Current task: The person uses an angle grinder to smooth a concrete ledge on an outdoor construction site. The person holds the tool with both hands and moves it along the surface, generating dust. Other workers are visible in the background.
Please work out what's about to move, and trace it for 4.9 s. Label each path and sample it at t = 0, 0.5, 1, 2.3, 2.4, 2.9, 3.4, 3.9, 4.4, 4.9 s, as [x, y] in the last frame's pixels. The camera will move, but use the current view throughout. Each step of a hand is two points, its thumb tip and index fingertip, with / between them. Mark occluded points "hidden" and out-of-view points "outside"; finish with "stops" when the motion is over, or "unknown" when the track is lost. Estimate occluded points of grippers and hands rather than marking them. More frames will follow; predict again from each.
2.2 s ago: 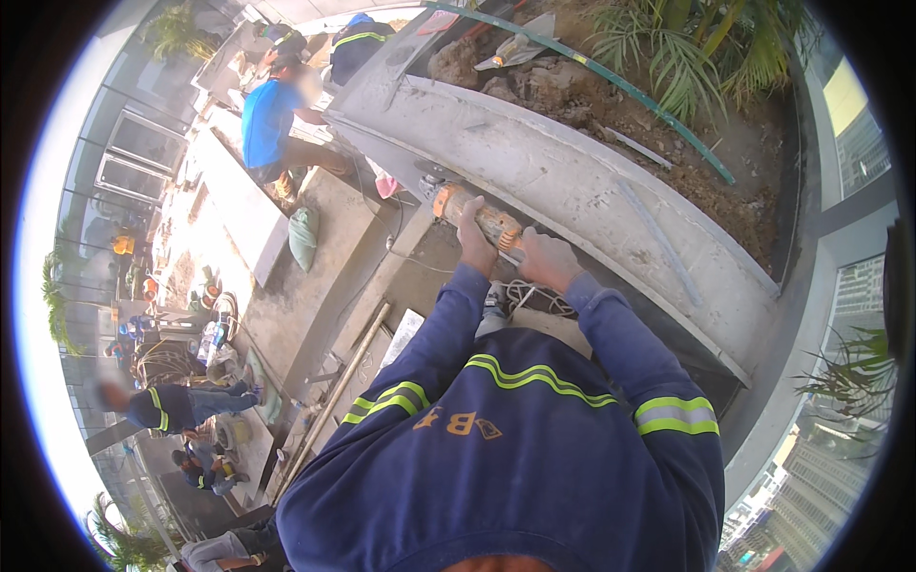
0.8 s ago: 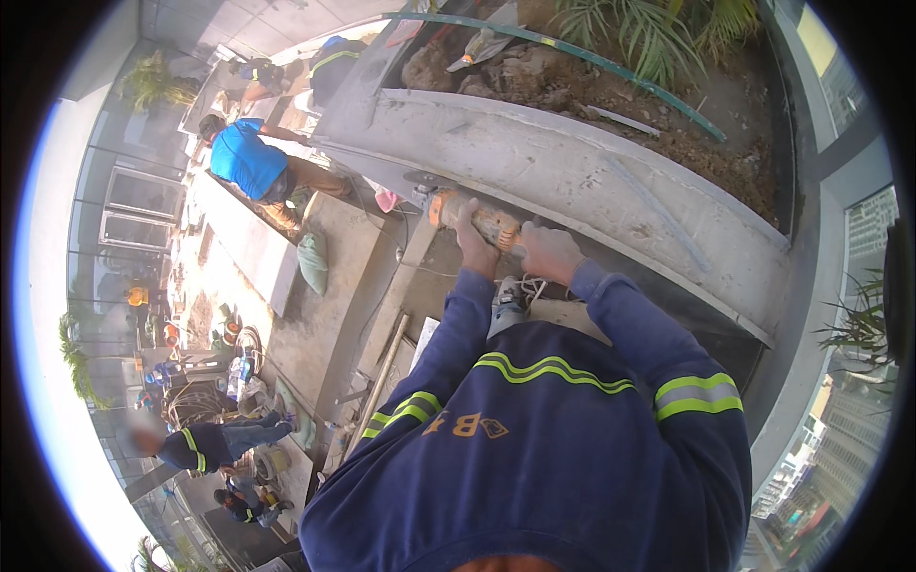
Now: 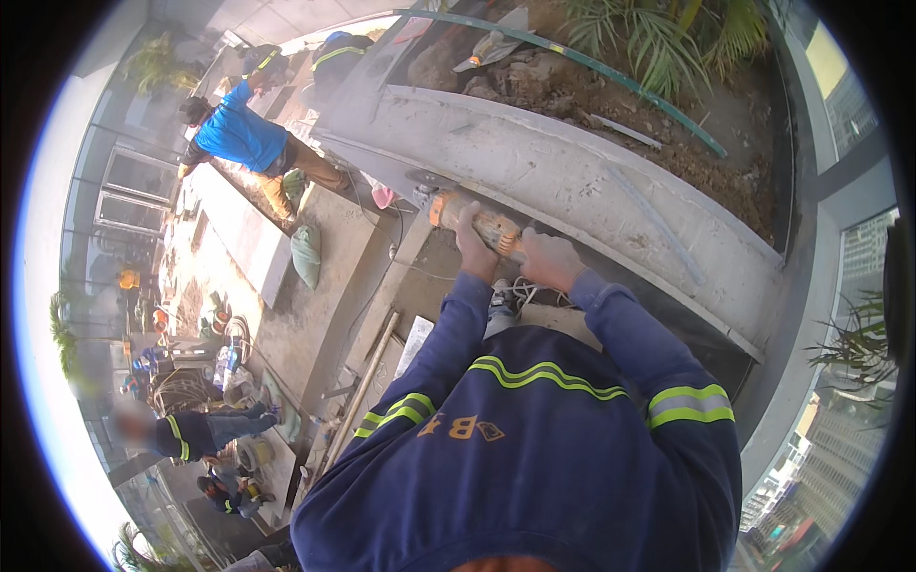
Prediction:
right hand: [529, 262]/[533, 247] [534, 265]/[539, 250] [524, 256]/[530, 240] [532, 262]/[538, 244] [529, 259]/[535, 242] [534, 269]/[542, 250] [538, 264]/[548, 240] [540, 266]/[550, 242] [546, 259]/[556, 234] [541, 266]/[552, 242]

